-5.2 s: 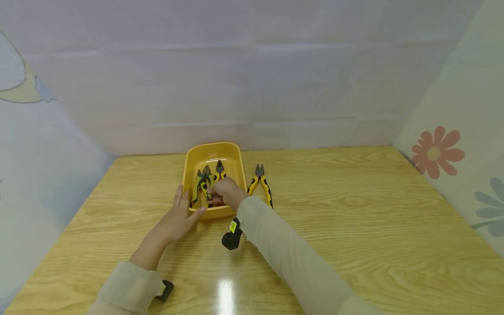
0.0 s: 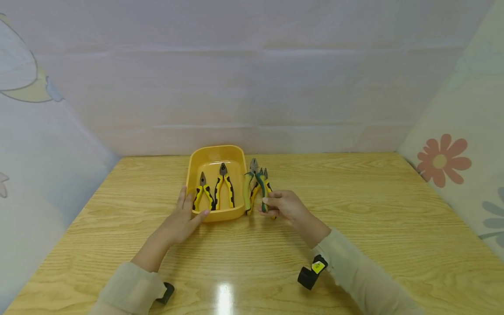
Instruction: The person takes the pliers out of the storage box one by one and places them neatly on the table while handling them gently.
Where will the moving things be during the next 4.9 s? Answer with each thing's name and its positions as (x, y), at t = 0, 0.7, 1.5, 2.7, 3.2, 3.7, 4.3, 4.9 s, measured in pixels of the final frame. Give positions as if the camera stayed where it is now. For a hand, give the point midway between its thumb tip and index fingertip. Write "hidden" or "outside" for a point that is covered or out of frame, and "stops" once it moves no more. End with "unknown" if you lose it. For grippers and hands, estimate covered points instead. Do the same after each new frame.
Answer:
green-handled pliers: (255, 182) (268, 186) (278, 189) (290, 192) stops
right hand: (268, 202) (280, 205) (290, 207) (302, 210) stops

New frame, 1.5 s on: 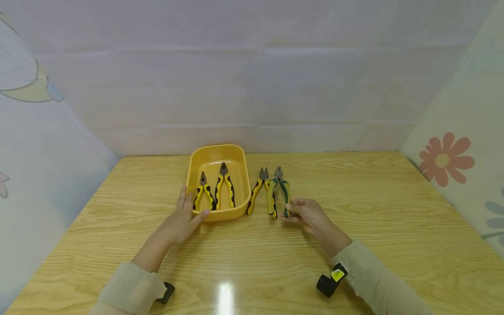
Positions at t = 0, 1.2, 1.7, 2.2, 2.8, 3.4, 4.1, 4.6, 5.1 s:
green-handled pliers: (279, 189) (290, 192) stops
right hand: (291, 206) (303, 209) (303, 208) (301, 208) (301, 207) (302, 207) (304, 209) (305, 208) (307, 207)

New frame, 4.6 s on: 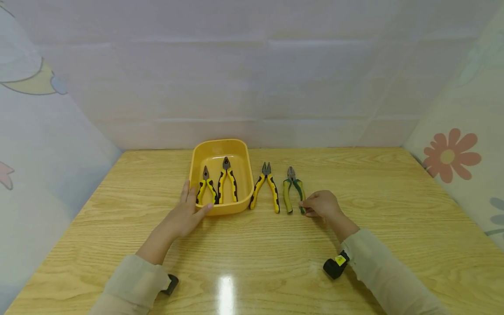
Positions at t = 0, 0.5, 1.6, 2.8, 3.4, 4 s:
right hand: (308, 204) (309, 202) (301, 202) (275, 197) (268, 191) (258, 187)

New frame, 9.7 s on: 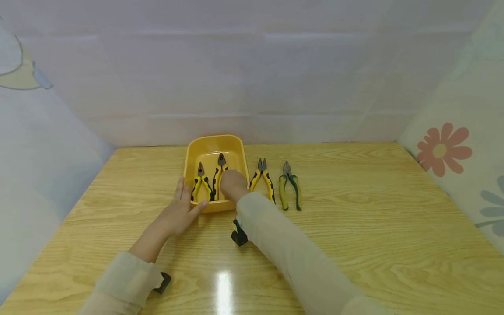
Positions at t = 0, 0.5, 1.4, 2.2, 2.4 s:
right hand: (231, 187) (231, 189) (230, 183) (228, 176) (229, 176)

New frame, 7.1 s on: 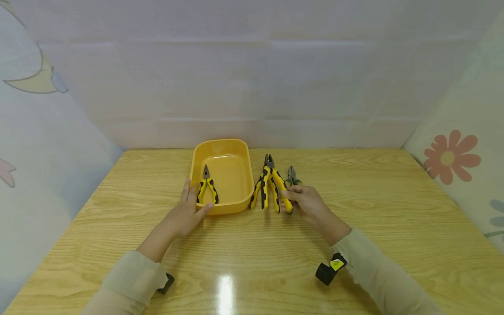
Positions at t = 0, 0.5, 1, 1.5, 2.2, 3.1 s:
yellow and black pliers: (272, 180) (282, 182) (289, 184) (299, 186) (311, 189) (320, 190)
right hand: (288, 191) (296, 194) (304, 197) (312, 199) (325, 201) (334, 202)

